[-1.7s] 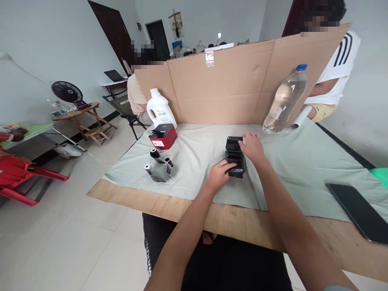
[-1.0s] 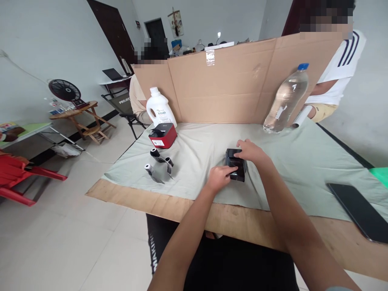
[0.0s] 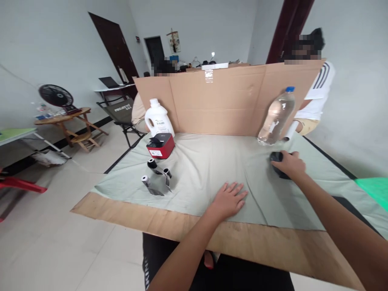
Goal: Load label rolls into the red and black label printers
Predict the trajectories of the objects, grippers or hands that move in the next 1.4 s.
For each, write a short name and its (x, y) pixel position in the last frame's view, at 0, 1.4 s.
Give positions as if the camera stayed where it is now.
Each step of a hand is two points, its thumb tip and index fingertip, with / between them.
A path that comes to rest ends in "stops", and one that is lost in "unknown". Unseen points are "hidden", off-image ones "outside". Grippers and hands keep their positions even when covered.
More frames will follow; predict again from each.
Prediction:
black label printer: (281, 164) (261, 157)
left hand: (244, 202)/(247, 193) (154, 144)/(156, 142)

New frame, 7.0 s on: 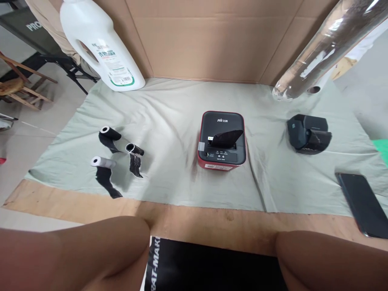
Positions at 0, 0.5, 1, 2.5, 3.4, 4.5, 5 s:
red label printer with black lid: (222, 141) (222, 141) (222, 141) (220, 143) (222, 144) (211, 147) (200, 144)
black label roll with white core: hidden hidden hidden hidden (226, 144) (219, 131) (115, 92)

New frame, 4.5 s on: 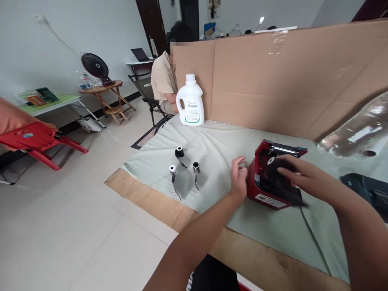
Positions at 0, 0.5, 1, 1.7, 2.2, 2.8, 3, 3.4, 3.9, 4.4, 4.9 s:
red label printer with black lid: (272, 179) (259, 174) (262, 163) (278, 182) (301, 181) (298, 182) (294, 181) (294, 181) (291, 180) (300, 185) (298, 189)
black label roll with crinkled tail: (179, 153) (179, 153) (179, 153) (248, 156) (280, 168) (271, 179) (269, 179) (277, 180) (276, 179) (282, 182) (276, 179)
black label roll with white core: (278, 169) (203, 130) (198, 136) (193, 144) stops
left hand: (245, 166)/(246, 158) (236, 156)/(243, 159) (243, 160)/(247, 161) (246, 164)/(238, 158) (262, 184)/(257, 169) (271, 193)/(278, 188) (271, 194)/(279, 191) (275, 195)/(279, 193) (279, 206)/(292, 207) (282, 211)/(289, 210) (277, 171)/(273, 166)
right hand: (276, 168)/(270, 163) (199, 132)/(199, 130) (174, 146)/(179, 146) (261, 160)/(261, 152) (283, 171)/(283, 166) (281, 174)/(269, 170) (278, 174)/(265, 173) (279, 169)/(280, 177) (303, 162)/(296, 161) (304, 162)/(295, 162) (305, 161)/(293, 158)

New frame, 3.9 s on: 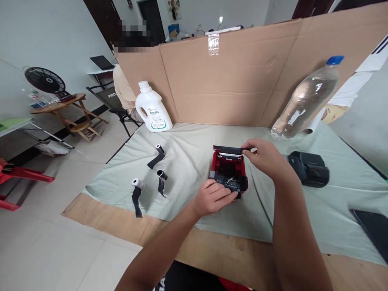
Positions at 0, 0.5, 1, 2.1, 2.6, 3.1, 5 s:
left hand: (230, 197)/(239, 196) (229, 202)/(234, 199) (227, 164)/(227, 160) (222, 170)/(230, 168) (232, 193)/(236, 173) (221, 195)/(232, 192) unknown
right hand: (245, 152)/(241, 152) (245, 152)/(240, 153) (247, 151)/(239, 150) (246, 147)/(239, 144) (245, 148)/(239, 145) (245, 167)/(240, 168) unknown

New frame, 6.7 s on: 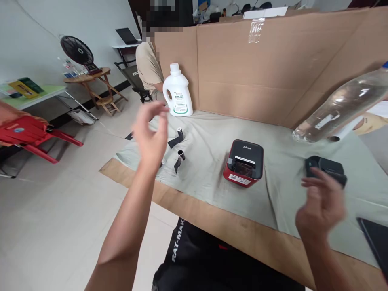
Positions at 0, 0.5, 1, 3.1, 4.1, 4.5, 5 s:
black label printer: (326, 171) (326, 171) (326, 171) (326, 171) (287, 168) (249, 172) (249, 174)
red label printer with black lid: (244, 163) (244, 163) (244, 163) (180, 127) stops
black label roll with white core: (180, 133) (177, 132) (166, 150) (171, 154) stops
left hand: (172, 116)/(170, 108) (176, 134)/(179, 128) (167, 151)/(170, 143) (170, 124)/(172, 127) (243, 171)/(248, 171) (236, 170)/(241, 166) (235, 171)/(240, 168)
right hand: (308, 184)/(314, 173) (283, 184)/(285, 179) (280, 186)/(281, 179) unknown

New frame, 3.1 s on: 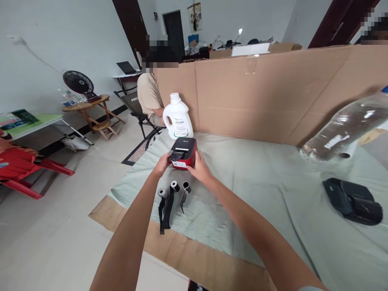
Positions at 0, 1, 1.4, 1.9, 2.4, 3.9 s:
black label printer: (352, 201) (317, 199) (272, 206) (271, 209) stops
left hand: (172, 153)/(175, 154) (263, 206)/(267, 206) (253, 204)/(257, 197) (251, 204)/(256, 199) (242, 205)/(254, 203) (243, 203)/(255, 199)

